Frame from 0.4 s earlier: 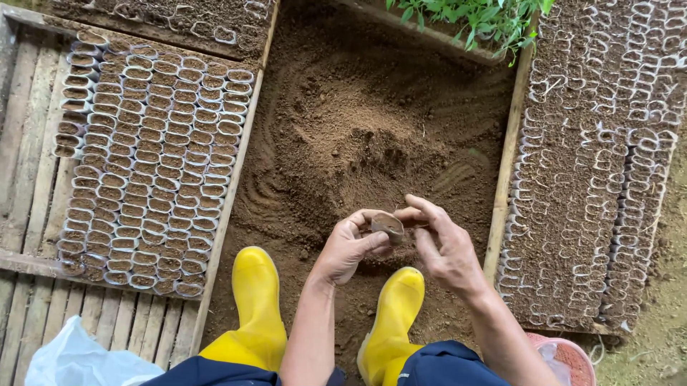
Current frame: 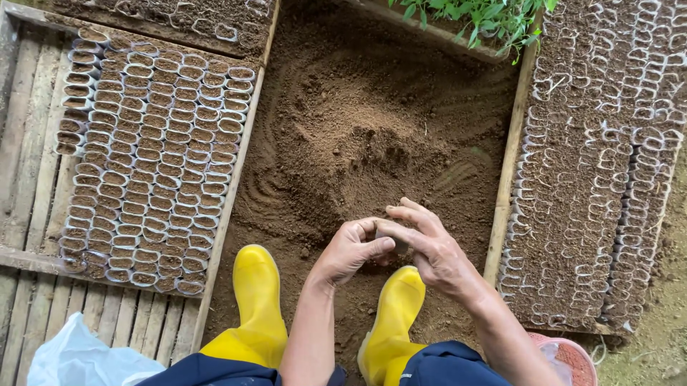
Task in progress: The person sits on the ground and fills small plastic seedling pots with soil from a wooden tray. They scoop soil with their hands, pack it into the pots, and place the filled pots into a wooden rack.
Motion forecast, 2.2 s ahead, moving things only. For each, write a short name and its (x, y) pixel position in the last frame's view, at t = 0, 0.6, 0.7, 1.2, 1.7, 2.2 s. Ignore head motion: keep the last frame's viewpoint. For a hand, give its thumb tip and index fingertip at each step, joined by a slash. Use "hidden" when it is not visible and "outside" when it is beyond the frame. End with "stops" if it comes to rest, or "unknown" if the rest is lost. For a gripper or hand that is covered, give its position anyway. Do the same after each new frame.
small soil-filled plastic seedling pot: (391, 238) (374, 210) (349, 177) outside (56, 174) (68, 162)
left hand: (398, 243)/(399, 232) (392, 226)/(388, 201) (367, 195)/(365, 172) (10, 90)/(23, 70) (48, 169)/(40, 162) (65, 163)/(60, 155)
right hand: (422, 246)/(380, 224) (435, 230)/(429, 179) (433, 228)/(424, 183) (410, 225)/(393, 193) (425, 229)/(412, 208) (428, 231)/(415, 212)

